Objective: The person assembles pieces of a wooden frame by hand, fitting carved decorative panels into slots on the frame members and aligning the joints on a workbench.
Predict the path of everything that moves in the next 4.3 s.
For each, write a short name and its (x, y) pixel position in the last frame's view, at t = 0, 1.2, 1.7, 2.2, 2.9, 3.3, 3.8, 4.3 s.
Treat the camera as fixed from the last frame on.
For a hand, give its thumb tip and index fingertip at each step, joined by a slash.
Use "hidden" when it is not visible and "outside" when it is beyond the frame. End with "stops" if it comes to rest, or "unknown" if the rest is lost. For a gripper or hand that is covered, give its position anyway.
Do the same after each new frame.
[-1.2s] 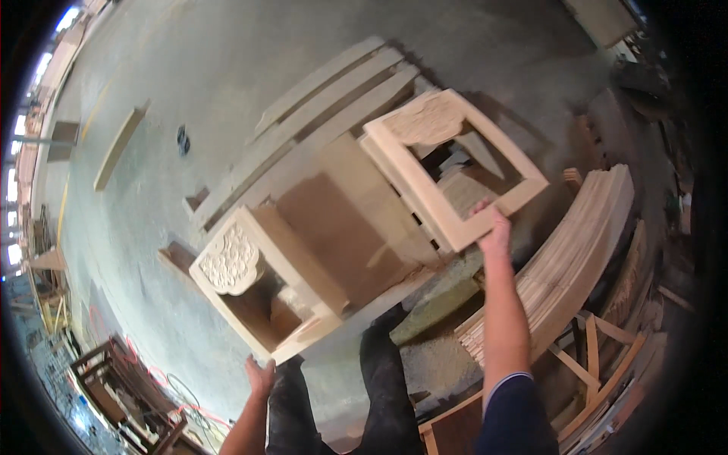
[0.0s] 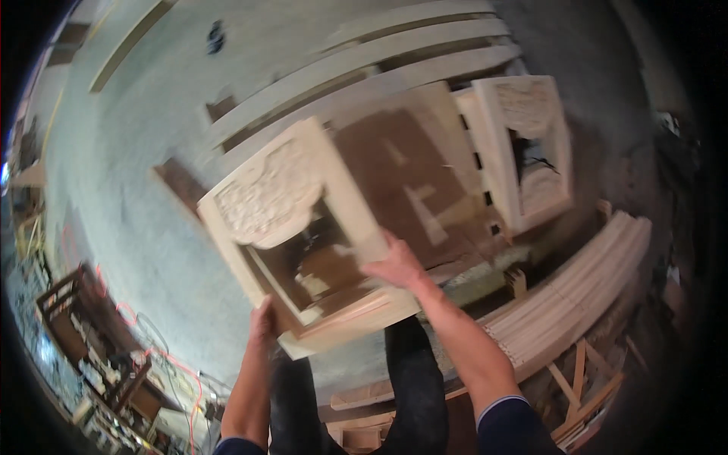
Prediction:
wooden frame with carved panel: (303, 241) (536, 162) (549, 180) stops
left hand: (267, 296)/(276, 297) (492, 222)/(474, 225) (321, 367)/(314, 361) (307, 384)/(301, 375) (343, 441)/(342, 435) (340, 435)/(338, 430) (338, 432)/(336, 428) (334, 429)/(331, 426)
right hand: (366, 265)/(370, 237) (556, 225)/(563, 209) (401, 396)/(403, 391) outside outside outside outside outside

